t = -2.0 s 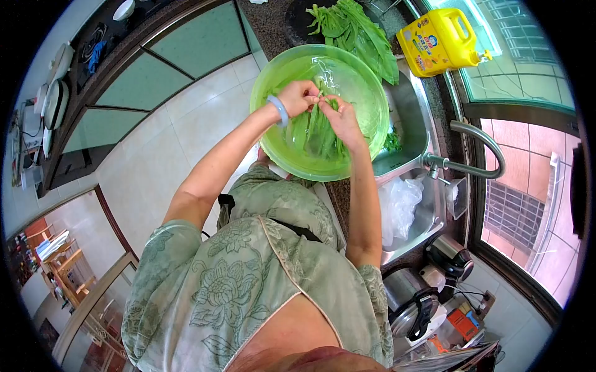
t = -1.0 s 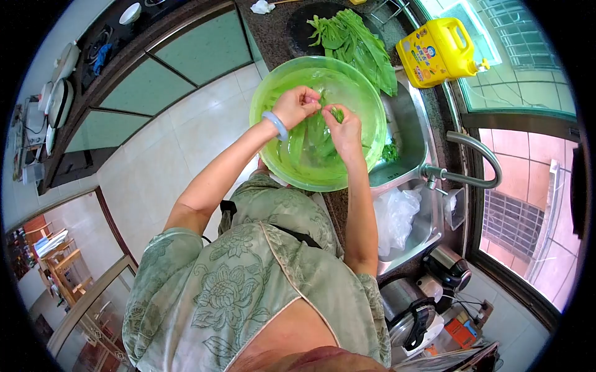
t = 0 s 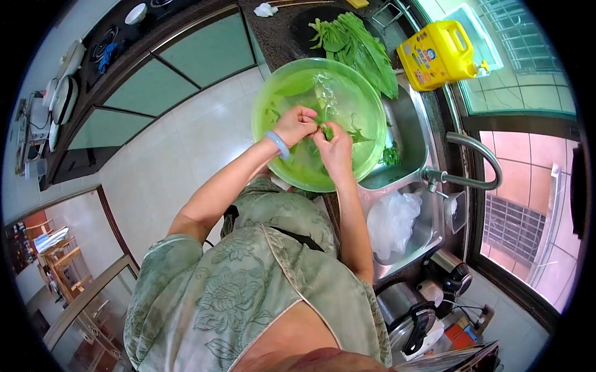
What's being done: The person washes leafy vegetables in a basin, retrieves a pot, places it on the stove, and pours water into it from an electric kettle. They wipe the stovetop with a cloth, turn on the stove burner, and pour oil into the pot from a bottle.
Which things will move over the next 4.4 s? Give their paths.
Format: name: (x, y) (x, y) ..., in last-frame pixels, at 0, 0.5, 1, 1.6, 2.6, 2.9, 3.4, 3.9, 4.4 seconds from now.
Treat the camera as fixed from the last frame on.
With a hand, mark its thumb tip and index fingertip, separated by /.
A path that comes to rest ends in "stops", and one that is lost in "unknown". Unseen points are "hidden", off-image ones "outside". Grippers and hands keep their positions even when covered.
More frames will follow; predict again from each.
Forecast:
bunch of leafy greens: (326, 141) (357, 149) (335, 146) (335, 134) (335, 146) (328, 141) (332, 141) (339, 128) (357, 136)
left hand: (316, 127)/(315, 115) (315, 90)/(314, 80) (345, 104)/(350, 91) (330, 105)/(329, 94) (313, 121)/(317, 113) (310, 124)/(313, 117) (322, 93)/(326, 82) (333, 98)/(329, 90) (324, 95)/(325, 88)
right hand: (318, 132)/(323, 126) (384, 128)/(379, 129) (344, 119)/(343, 121) (338, 98)/(340, 97) (320, 126)/(324, 121) (319, 121)/(323, 113) (339, 110)/(337, 111) (345, 91)/(346, 90) (368, 100)/(366, 102)

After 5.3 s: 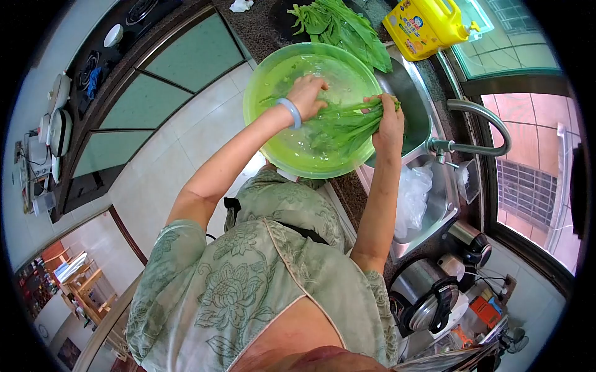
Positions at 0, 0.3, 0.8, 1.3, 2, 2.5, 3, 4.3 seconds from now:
bunch of leafy greens: (354, 123) (349, 129) (330, 122) (324, 119) (326, 127) (318, 134) (343, 129) (331, 113)
left hand: (321, 92)/(323, 83) (321, 97)/(320, 94) (310, 84)/(318, 90) (304, 83)/(313, 90) (305, 106)/(312, 89) (289, 126)/(292, 109) (288, 121)/(284, 117) (319, 72)/(319, 67)
right hand: (383, 94)/(380, 96) (366, 97)/(366, 98) (328, 85)/(332, 84) (330, 86)/(329, 83) (316, 104)/(321, 97) (297, 135)/(299, 127) (364, 90)/(360, 91) (324, 83)/(328, 77)

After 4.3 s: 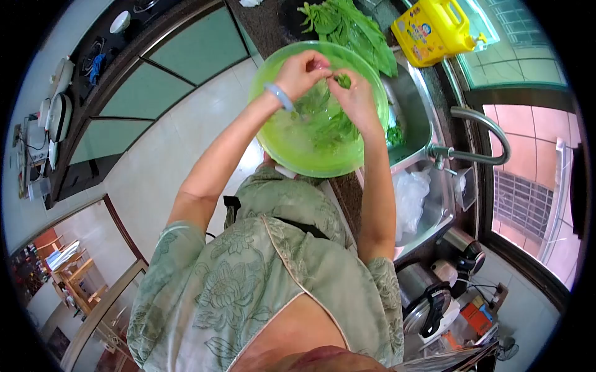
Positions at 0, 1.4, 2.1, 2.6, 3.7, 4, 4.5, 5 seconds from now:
bunch of leafy greens: (335, 112) (339, 126) (321, 121) (320, 123) (320, 121) (329, 117) (361, 116) (395, 130)
left hand: (327, 71)/(327, 66) (328, 99)/(334, 86) (316, 90)/(315, 90) (310, 91)/(312, 87) (311, 88)/(314, 81) (326, 82)/(328, 72) (356, 83)/(360, 75) (325, 111)/(327, 105)
right hand: (331, 81)/(335, 77) (335, 97)/(336, 94) (321, 99)/(322, 97) (320, 98)/(326, 93) (312, 94)/(315, 91) (326, 88)/(331, 87) (391, 86)/(385, 87) (431, 102)/(427, 100)

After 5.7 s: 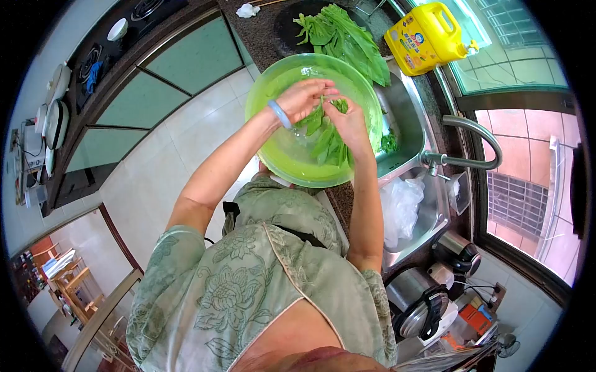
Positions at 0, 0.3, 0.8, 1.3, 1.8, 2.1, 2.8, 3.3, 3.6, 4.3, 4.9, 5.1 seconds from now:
green plastic basin: (314, 120) (314, 120) (314, 120) (314, 120) (314, 120) (314, 120) (314, 120) (312, 117) (315, 121) (316, 123) (328, 123) (338, 122)
bunch of leafy greens: (330, 135) (331, 135) (329, 135) (324, 137) (313, 136) (323, 129) (352, 124) (339, 42) (350, 48) (359, 47) stops
left hand: (322, 81)/(333, 85) (326, 91)/(334, 85) (316, 103)/(321, 94) (316, 99)/(320, 89) (315, 95)/(316, 86) (305, 108)/(311, 101) (298, 101)/(311, 86) (264, 95)/(254, 73) (263, 96)/(257, 82) (266, 99)/(270, 90) (283, 98)/(290, 89) (300, 94)/(302, 86)
right hand: (325, 106)/(327, 104) (325, 104)/(326, 102) (327, 104)/(333, 101) (315, 109)/(315, 108) (331, 100)/(327, 99) (336, 96)/(337, 96) (349, 99)/(360, 89) (308, 14)/(316, 2) (289, 25)/(302, 11) (332, 6)/outside (367, 131)/(371, 125) (396, 140)/(407, 135)

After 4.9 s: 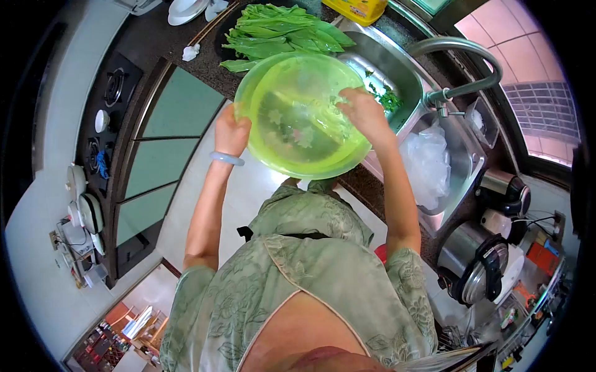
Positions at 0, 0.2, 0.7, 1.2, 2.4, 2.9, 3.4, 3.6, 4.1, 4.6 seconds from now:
green plastic basin: (304, 115) (315, 110) (322, 101) (341, 94) (353, 330) outside outside outside hidden hidden
left hand: (243, 119)/(246, 107) (254, 107)/(254, 99) (295, 77)/(290, 82) (430, 42)/(408, 35) (368, 292)/(384, 291) (364, 339)/(373, 335) outside outside (100, 333)/(94, 329) (67, 285)/(58, 285)
right hand: (341, 106)/(344, 98) (379, 99)/(390, 88) (369, 130)/(367, 125) (348, 145)/(349, 145) (319, 351)/(325, 346) outside outside/(346, 370) (353, 347)/(356, 343) (327, 255)/(329, 251) (209, 141)/(212, 138)

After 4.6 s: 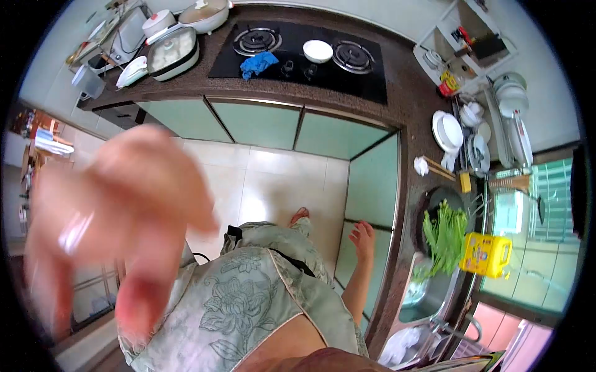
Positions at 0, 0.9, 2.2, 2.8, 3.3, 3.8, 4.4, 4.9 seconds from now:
small white bowl: (318, 51) (318, 51) (430, 103) stops
green cabinet door: (337, 136) (337, 136) (337, 136) (341, 139) (347, 160) (370, 179) (366, 198) (367, 194)
left hand: (167, 275)/(107, 239) (258, 122)/(256, 119) (297, 106)/(298, 106) (298, 107)/(300, 106) (297, 108)/(301, 108) (308, 142)/(308, 144) (309, 106)/(315, 109) (313, 116)/(319, 118)
right hand: (360, 225)/(360, 222) (324, 58)/(321, 65) (427, 108)/(421, 108) (321, 108)/(317, 109) (330, 145)/(328, 150) (383, 206)/(385, 210) (385, 210)/(389, 216) (388, 207)/(392, 213)

